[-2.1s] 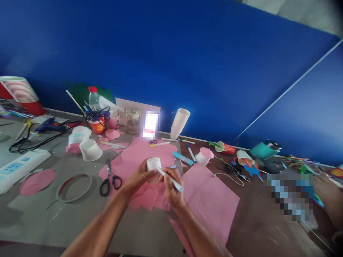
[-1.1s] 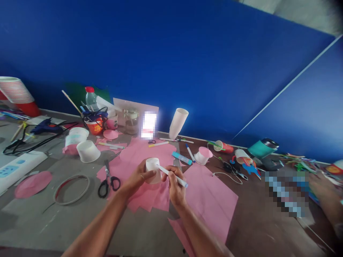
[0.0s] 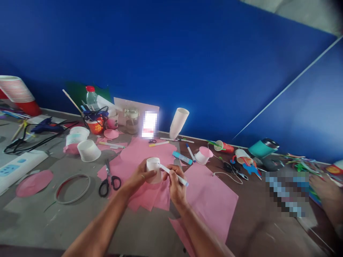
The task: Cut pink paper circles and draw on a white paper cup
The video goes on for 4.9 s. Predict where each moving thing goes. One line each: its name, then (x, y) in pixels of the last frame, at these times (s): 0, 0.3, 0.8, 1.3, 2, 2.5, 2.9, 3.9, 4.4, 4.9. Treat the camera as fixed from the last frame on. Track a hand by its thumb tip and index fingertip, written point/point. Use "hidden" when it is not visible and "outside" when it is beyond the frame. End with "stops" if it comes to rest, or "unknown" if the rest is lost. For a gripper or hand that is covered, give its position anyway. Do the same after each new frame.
white marker with lavender end: (174, 175) (175, 176) (173, 172) (173, 180) (170, 180) (170, 180) (170, 179) (172, 176) (169, 180) (172, 176)
right hand: (171, 169)/(165, 170) (173, 169)/(166, 171) (170, 168)/(167, 161) (170, 176)/(163, 169) (164, 175)/(162, 171) (164, 175)/(161, 173) (164, 175)/(162, 172) (169, 171)/(165, 170) (163, 176)/(160, 173) (168, 171)/(164, 170)

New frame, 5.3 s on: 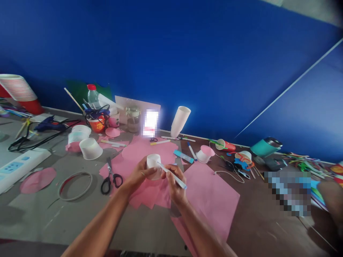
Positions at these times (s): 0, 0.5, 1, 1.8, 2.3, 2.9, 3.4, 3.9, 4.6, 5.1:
white marker with lavender end: (173, 176) (172, 176) (172, 176) (174, 171) (176, 176) (169, 180) (169, 180) (170, 178) (167, 183) (167, 182)
right hand: (169, 172)/(165, 170) (167, 172)/(164, 170) (168, 171)/(164, 170) (167, 168)/(168, 159) (171, 172)/(166, 163) (163, 176)/(158, 170) (162, 176)/(157, 170) (165, 174)/(160, 170) (162, 177)/(156, 172) (161, 177)/(156, 172)

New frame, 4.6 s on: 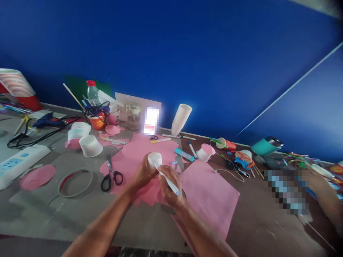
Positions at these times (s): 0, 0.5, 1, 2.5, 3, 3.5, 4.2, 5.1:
white marker with lavender end: (168, 181) (167, 180) (168, 180) (173, 180) (166, 180) (166, 180) (166, 179) (175, 171)
right hand: (162, 175)/(156, 169) (162, 175)/(156, 170) (163, 175)/(157, 170) (167, 175)/(161, 166) (160, 176)/(155, 169) (160, 175)/(154, 168) (160, 174)/(155, 168) (170, 168)/(169, 159)

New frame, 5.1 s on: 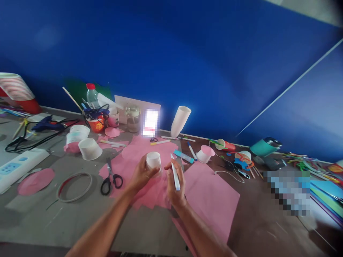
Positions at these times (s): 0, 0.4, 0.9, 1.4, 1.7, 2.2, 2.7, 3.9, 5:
white marker with lavender end: (175, 173) (173, 175) (169, 179) (174, 173) (175, 179) stops
left hand: (159, 166)/(154, 156) (158, 165)/(157, 158) (159, 165)/(158, 160) (155, 164)/(160, 157) (155, 162)/(160, 157) (155, 162)/(158, 158) (153, 161)/(156, 160) (156, 162)/(159, 158) (156, 162)/(158, 157)
right hand: (170, 171)/(169, 161) (169, 172)/(165, 163) (165, 176)/(161, 167) (170, 171)/(167, 162) (171, 174)/(163, 168) (167, 172)/(164, 170) (167, 172)/(164, 170) (166, 172)/(162, 170) (168, 173)/(164, 173)

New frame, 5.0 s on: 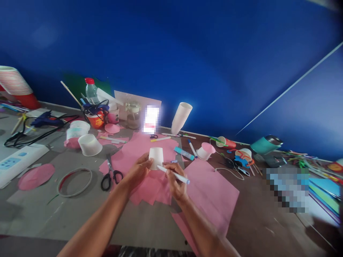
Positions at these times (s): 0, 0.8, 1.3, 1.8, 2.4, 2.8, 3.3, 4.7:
small white paper cup: (156, 158) (157, 159) (155, 158) (152, 155) (152, 154) (149, 154) (149, 155) (152, 158)
white marker with lavender end: (174, 174) (174, 171) (178, 168) (179, 170) (179, 167) (171, 167) (173, 166) (175, 171)
left hand: (156, 159)/(158, 154) (156, 159)/(159, 156) (152, 157)/(156, 154) (148, 154)/(152, 151) (147, 152)/(153, 151) (147, 153)/(151, 150) (152, 157)/(149, 150) (156, 168)/(156, 159)
right hand: (168, 170)/(164, 170) (169, 166)/(165, 166) (174, 162)/(170, 162) (174, 164)/(170, 166) (173, 162)/(173, 155) (164, 167)/(166, 155) (171, 166)/(172, 152) (169, 169)/(168, 160)

